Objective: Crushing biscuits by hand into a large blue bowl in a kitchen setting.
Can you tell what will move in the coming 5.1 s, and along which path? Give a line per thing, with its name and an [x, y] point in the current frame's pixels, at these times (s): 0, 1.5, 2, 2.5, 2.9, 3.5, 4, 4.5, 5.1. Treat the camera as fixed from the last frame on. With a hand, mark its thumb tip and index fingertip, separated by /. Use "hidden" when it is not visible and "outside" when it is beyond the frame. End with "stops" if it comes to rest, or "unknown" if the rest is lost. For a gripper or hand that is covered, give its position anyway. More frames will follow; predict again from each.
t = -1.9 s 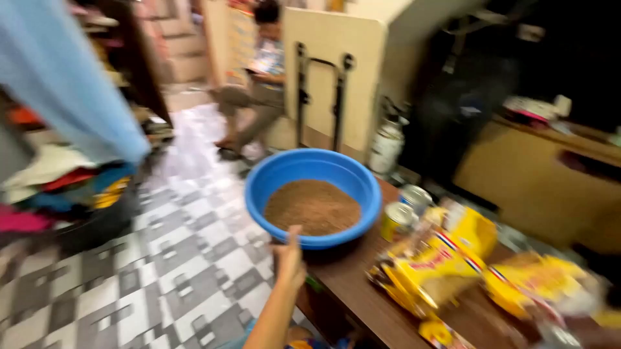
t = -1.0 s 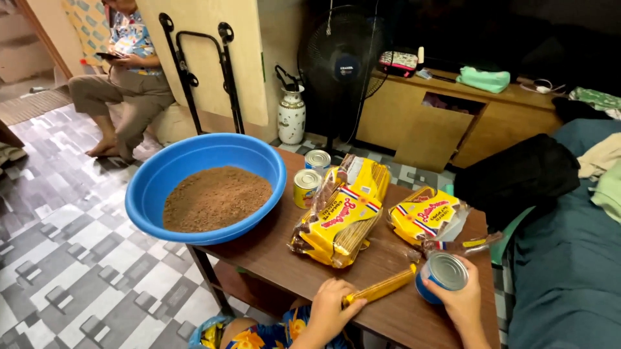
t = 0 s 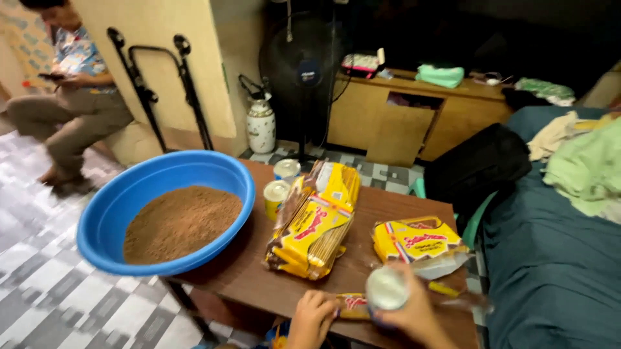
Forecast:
blue-labelled tin can: [387, 295] hidden hidden [401, 291] [406, 296] [421, 270] [416, 262] [427, 275] [423, 290]
small yellow single biscuit packet: [357, 306] hidden [336, 313] [336, 313] [336, 313] [336, 313] [336, 313] [336, 313] [357, 312]
smaller opened yellow biscuit multipack: [419, 244] [395, 225] [387, 227] [390, 237] [395, 237] [380, 231] [374, 223] [380, 227] [372, 231]
left hand: [341, 310]/[344, 303] [389, 251]/[385, 239] [388, 255]/[379, 247] [359, 247]/[359, 243] [365, 247]/[353, 248] [391, 256]/[369, 242] [376, 250]/[367, 231] [398, 264]/[396, 258] [345, 333]/[337, 292]

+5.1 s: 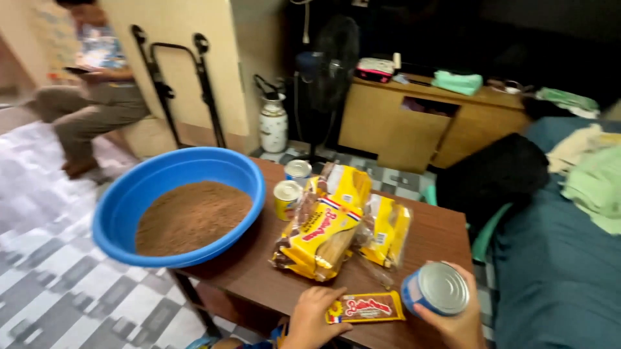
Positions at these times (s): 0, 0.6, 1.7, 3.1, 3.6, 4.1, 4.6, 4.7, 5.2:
blue-labelled tin can: [436, 290] [389, 296] [382, 295] [382, 293] [377, 293] [382, 294] [397, 292] [408, 290] [420, 289]
small yellow single biscuit packet: [367, 307] [354, 305] [354, 310] [348, 311] [352, 309] [355, 312] [364, 313] [366, 313] [379, 314]
left hand: [352, 330]/[346, 289] [358, 334]/[347, 280] [354, 334]/[345, 280] [358, 333]/[339, 279] [357, 333]/[341, 280] [366, 333]/[353, 282] [359, 332]/[348, 286] [359, 332]/[348, 288] [370, 333]/[363, 298]
right hand: [413, 307]/[444, 266] [374, 315]/[391, 273] [366, 316]/[384, 271] [364, 315]/[384, 269] [367, 317]/[380, 273] [369, 315]/[387, 273] [382, 314]/[402, 270] [385, 311]/[410, 268] [396, 309]/[424, 266]

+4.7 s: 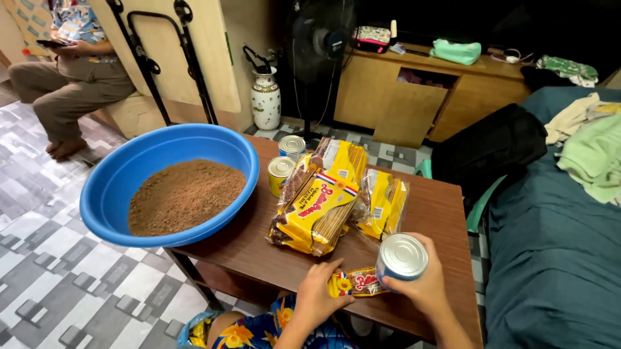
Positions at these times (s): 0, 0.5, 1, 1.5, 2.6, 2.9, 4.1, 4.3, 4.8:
blue-labelled tin can: [401, 260] [413, 258] [397, 268] [405, 263] [398, 264] [395, 265] [393, 265] [392, 265] [369, 268]
small yellow single biscuit packet: [360, 283] [372, 283] [364, 283] [365, 283] [365, 283] [363, 283] [357, 283] [354, 285] [341, 285]
left hand: [353, 300]/[342, 260] [364, 302]/[357, 268] [363, 300]/[355, 270] [360, 298]/[354, 269] [359, 298]/[354, 272] [359, 297]/[353, 272] [343, 301]/[338, 271] [341, 303]/[336, 272] [344, 303]/[334, 264]
right hand: [379, 280]/[404, 238] [389, 277]/[417, 236] [385, 287]/[404, 246] [387, 284]/[405, 240] [393, 286]/[406, 243] [390, 285]/[404, 242] [380, 288]/[393, 245] [375, 288]/[394, 239] [358, 291]/[374, 246]

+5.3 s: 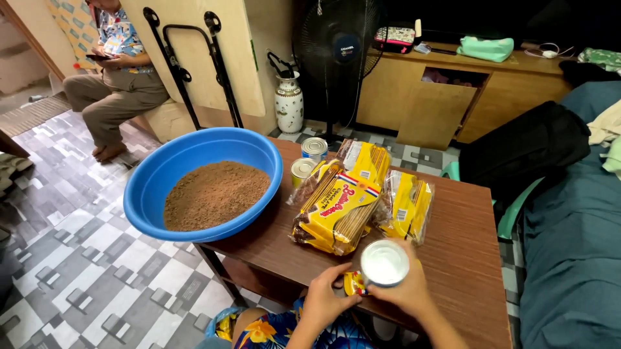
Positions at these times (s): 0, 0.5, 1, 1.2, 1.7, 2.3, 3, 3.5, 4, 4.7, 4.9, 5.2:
blue-labelled tin can: [384, 265] [372, 268] [376, 269] [373, 266] [380, 254] [374, 263] [378, 257] [371, 261] [383, 270] [396, 269] [384, 277] [409, 266]
small yellow single biscuit packet: [357, 283] [377, 281] [378, 282] [377, 281] [369, 283] [369, 282] [357, 282] [370, 279] [357, 285] [359, 287] [356, 294] [369, 285]
left hand: [361, 298]/[351, 265] [360, 298]/[349, 262] [347, 296]/[349, 290] [345, 294]/[346, 289] [342, 291]/[342, 292] [340, 291]/[342, 290] [340, 290]/[341, 292] [339, 290]/[341, 292] [343, 294]/[352, 286] [344, 300]/[356, 286] [362, 302]/[359, 279] [367, 296]/[359, 275]
right hand: [367, 289]/[383, 244] [362, 289]/[377, 247] [363, 287]/[379, 246] [361, 285]/[376, 243] [360, 273]/[386, 233] [360, 283]/[377, 240] [365, 279]/[382, 234] [362, 281]/[371, 238] [375, 295]/[380, 247] [379, 295]/[393, 245] [374, 298]/[385, 254] [391, 289]/[411, 241]

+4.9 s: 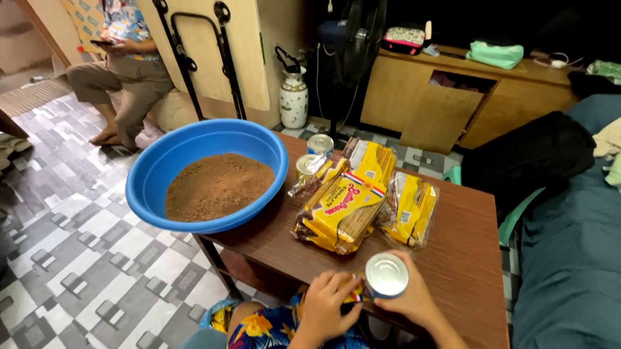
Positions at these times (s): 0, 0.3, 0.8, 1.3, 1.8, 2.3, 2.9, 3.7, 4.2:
blue-labelled tin can: [385, 277] [412, 267] [398, 271] [404, 270] [408, 273] [413, 268] [415, 267] [427, 258] [404, 263]
small yellow single biscuit packet: [357, 293] [370, 285] [365, 286] [368, 287] [374, 285] [379, 285] [380, 286] [383, 284] [374, 283]
left hand: [363, 301]/[361, 278] [368, 296]/[360, 274] [367, 295]/[362, 271] [373, 297]/[369, 278] [380, 298]/[373, 276] [380, 296]/[373, 280] [376, 296]/[370, 280] [386, 297]/[383, 276] [379, 301]/[376, 270]
right hand: [374, 298]/[387, 254] [393, 289]/[414, 242] [384, 290]/[402, 250] [392, 286]/[416, 244] [391, 292]/[411, 250] [400, 289]/[416, 245] [407, 287]/[424, 242] [404, 281]/[427, 236] [394, 284]/[407, 243]

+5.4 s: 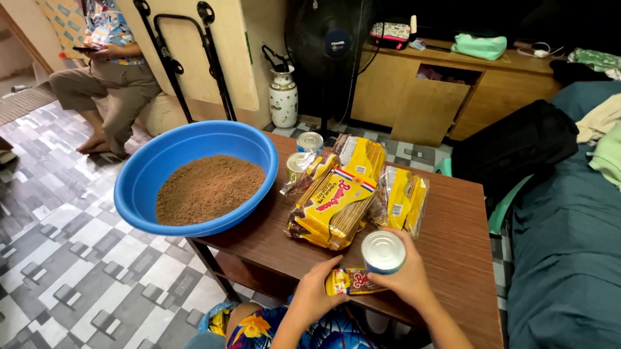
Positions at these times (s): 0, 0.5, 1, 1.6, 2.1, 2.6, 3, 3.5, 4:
blue-labelled tin can: [383, 254] [374, 258] [364, 258] [359, 264] [364, 262] [377, 263] [382, 264] [383, 261] [401, 257]
small yellow single biscuit packet: [355, 281] [351, 280] [350, 284] [370, 280] [370, 278] [353, 280] [353, 278] [356, 276] [365, 276]
left hand: [347, 299]/[340, 256] [347, 296]/[338, 255] [347, 301]/[333, 246] [351, 299]/[331, 243] [353, 292]/[334, 246] [361, 293]/[349, 258] [359, 293]/[352, 266] [363, 293]/[361, 272] [360, 293]/[360, 277]
right hand: [368, 276]/[385, 232] [360, 277]/[376, 235] [350, 278]/[366, 233] [349, 282]/[363, 239] [356, 284]/[366, 239] [367, 285]/[380, 240] [373, 287]/[387, 240] [373, 284]/[387, 239] [385, 282]/[402, 234]

